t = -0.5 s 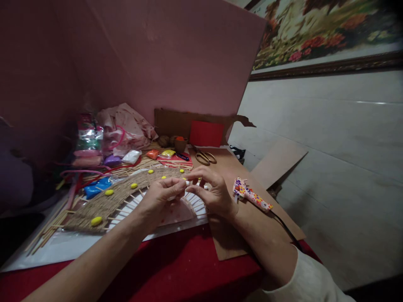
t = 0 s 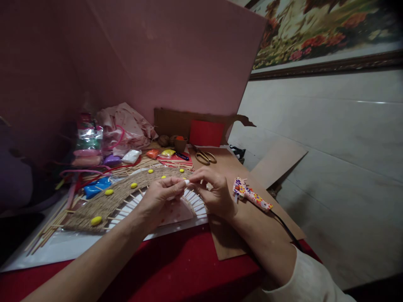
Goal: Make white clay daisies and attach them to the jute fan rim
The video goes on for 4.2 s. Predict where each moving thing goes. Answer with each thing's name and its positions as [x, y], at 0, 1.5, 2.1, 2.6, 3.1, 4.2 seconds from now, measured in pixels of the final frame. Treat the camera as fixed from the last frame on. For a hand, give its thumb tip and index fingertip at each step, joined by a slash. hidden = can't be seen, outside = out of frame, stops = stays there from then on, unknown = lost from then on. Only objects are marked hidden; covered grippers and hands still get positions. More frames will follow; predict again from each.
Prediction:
right hand: [189, 184]/[189, 184] [184, 185]/[184, 182] [184, 183]/[185, 180] [185, 182]/[185, 181] [185, 181]/[185, 181] [204, 190]/[207, 190]

